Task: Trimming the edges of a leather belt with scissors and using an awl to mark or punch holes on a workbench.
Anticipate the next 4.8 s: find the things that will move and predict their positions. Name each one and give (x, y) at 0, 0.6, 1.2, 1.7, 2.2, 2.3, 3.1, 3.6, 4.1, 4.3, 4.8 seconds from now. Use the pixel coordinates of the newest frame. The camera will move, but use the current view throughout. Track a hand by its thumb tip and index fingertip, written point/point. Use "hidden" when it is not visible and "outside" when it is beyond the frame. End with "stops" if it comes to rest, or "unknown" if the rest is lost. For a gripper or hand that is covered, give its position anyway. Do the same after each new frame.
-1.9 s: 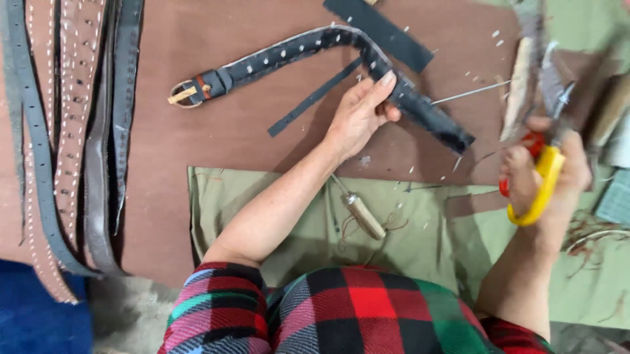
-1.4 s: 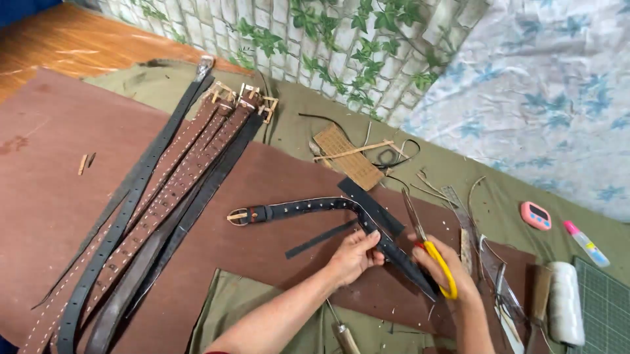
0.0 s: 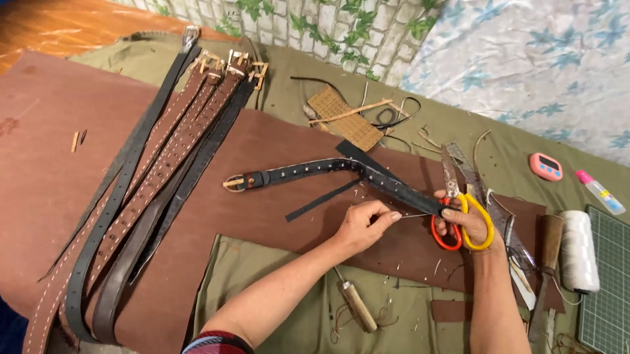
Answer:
black stitched leather belt with buckle: (352, 165) (347, 172) (354, 198) (361, 191) (355, 189) (355, 189) (358, 194) stops
scissors with red and yellow handles: (455, 195) (454, 206) (486, 201) (453, 234) (413, 243) (414, 241) (420, 250) (420, 246) (422, 245) (423, 245) (417, 246)
left hand: (399, 214)/(391, 221) (382, 197)/(383, 173) (388, 228)/(383, 219) (379, 197)/(377, 200) (378, 190)/(383, 185) (378, 191)/(384, 186) (383, 195)/(386, 192) (382, 195)/(384, 194) (382, 193)/(381, 198) stops
right hand: (440, 213)/(436, 193) (442, 231)/(435, 208) (464, 220)/(469, 207) (445, 236)/(436, 234) (444, 260)/(397, 251) (443, 256)/(396, 248) (409, 279)/(421, 251) (407, 268)/(422, 231) (404, 259)/(427, 229) (405, 257)/(428, 229) (406, 263)/(422, 231)

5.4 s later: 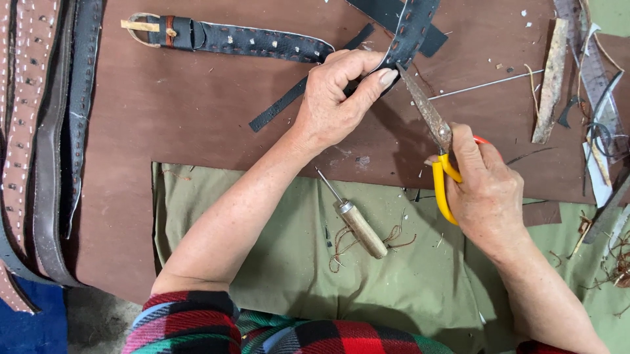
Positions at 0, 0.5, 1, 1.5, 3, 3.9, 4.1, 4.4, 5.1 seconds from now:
black stitched leather belt with buckle: (350, 81) (356, 79) (352, 77) (355, 81) (362, 90) (361, 84) (360, 85) (359, 85) (349, 89)
scissors with red and yellow handles: (446, 146) (440, 161) (454, 157) (453, 154) (443, 155) (463, 161) (466, 163) (470, 167) (458, 171)
left hand: (387, 75)/(393, 73) (394, 74)/(400, 74) (391, 69)/(397, 77) (395, 75)/(406, 71) (396, 77)/(407, 63) (396, 77)/(414, 61) (397, 77)/(414, 61) (393, 83)/(409, 83) (386, 92)/(386, 105)
right hand: (436, 157)/(456, 129) (432, 191)/(413, 165) (520, 173)/(425, 180) (508, 165)/(426, 174) (431, 177)/(420, 165) (539, 187)/(433, 180) (542, 187)/(436, 182) (546, 184)/(439, 192) (511, 182)/(439, 202)

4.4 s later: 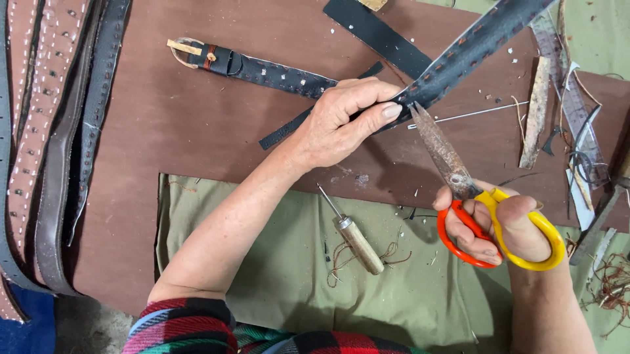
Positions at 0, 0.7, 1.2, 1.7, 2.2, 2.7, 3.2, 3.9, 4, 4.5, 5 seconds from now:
black stitched leather belt with buckle: (362, 108) (353, 111) (351, 115) (354, 113) (357, 113) (355, 111) (354, 112) (354, 116) (354, 117) (353, 122) (354, 127)
scissors with red and yellow handles: (463, 187) (452, 190) (446, 192) (448, 186) (447, 190) (452, 186) (450, 189) (444, 186) (443, 186) (445, 184) (455, 198)
left hand: (394, 109)/(408, 109) (387, 116)/(387, 128) (386, 116)/(390, 126) (392, 110)/(398, 119) (394, 110)/(407, 114) (390, 108)/(402, 110) (392, 111)/(402, 112) (390, 113)/(398, 116) (390, 112)/(399, 115) (388, 113)/(397, 117) (389, 107)/(405, 108)
right hand: (532, 204)/(434, 209) (500, 202)/(434, 219) (488, 209)/(430, 220) (510, 201)/(430, 215) (468, 208)/(427, 212) (530, 207)/(428, 220) (527, 200)/(432, 224) (505, 192)/(428, 215) (501, 192)/(429, 216) (496, 192)/(427, 212) (511, 205)/(440, 230)

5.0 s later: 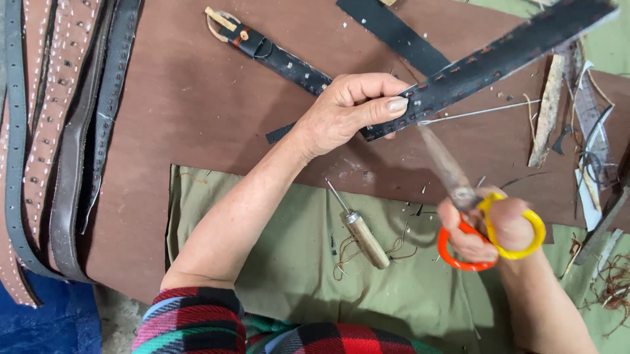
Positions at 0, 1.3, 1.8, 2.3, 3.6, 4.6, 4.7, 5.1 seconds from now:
black stitched leather belt with buckle: (366, 124) (372, 112) (375, 114) (379, 117) (388, 132) (385, 141) (385, 139) (388, 158)
scissors with red and yellow handles: (464, 197) (470, 184) (474, 186) (517, 161) (527, 126) (518, 130) (519, 130) (511, 127)
left hand: (402, 105)/(418, 106) (410, 106)/(428, 91) (412, 109)/(430, 96) (416, 112)/(431, 97) (428, 156)/(440, 144) (419, 157)/(428, 143) (417, 153)/(426, 139) (430, 179)/(438, 168)
right hand: (521, 205)/(448, 229) (542, 200)/(448, 216) (543, 205)/(451, 216) (536, 183)/(479, 162) (510, 130)/(493, 120) (504, 131)/(486, 123) (503, 131)/(486, 123) (496, 129)/(481, 128)

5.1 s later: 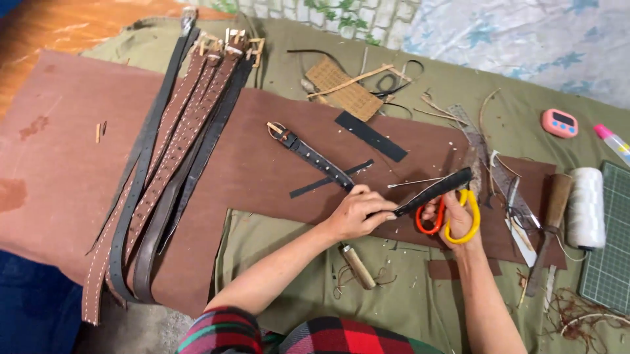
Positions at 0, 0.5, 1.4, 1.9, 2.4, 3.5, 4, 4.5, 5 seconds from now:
black stitched leather belt with buckle: (366, 202) (370, 200) (358, 197) (320, 177) (308, 179) (309, 187) (310, 187) (308, 187) (303, 188)
scissors with red and yellow handles: (456, 190) (459, 186) (462, 187) (459, 184) (459, 183) (394, 232) (390, 227) stops
left hand: (394, 215)/(398, 207) (400, 220)/(404, 214) (327, 176)/(329, 163) (258, 180)/(258, 177) (346, 169)/(338, 160) (358, 181)/(364, 182) (358, 182)/(366, 183) (362, 178)/(365, 183) (363, 173)/(357, 182)
right hand: (445, 191)/(437, 191) (435, 201)/(444, 198) (456, 193)/(448, 198) (447, 186)/(443, 183) (453, 188)/(447, 183) (420, 237)/(382, 244) (412, 227)/(377, 238) (408, 225)/(379, 238) (391, 224)/(382, 237)

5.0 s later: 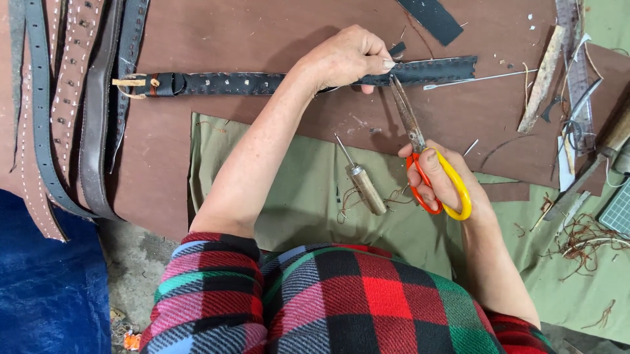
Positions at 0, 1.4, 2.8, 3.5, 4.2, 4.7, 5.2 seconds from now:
scissors with red and yellow handles: (417, 142) (407, 135) (407, 137) (407, 140) (411, 143) (406, 141) (399, 135)
left hand: (390, 63)/(379, 77) (383, 54)/(376, 68) (385, 55)/(371, 70) (379, 54)/(377, 69) stops
right hand: (423, 148)/(402, 157) (404, 139)/(393, 154) (430, 138)/(389, 152) (433, 141)/(393, 161) (456, 149)/(392, 163) (430, 144)/(387, 157) (403, 140)/(383, 152)

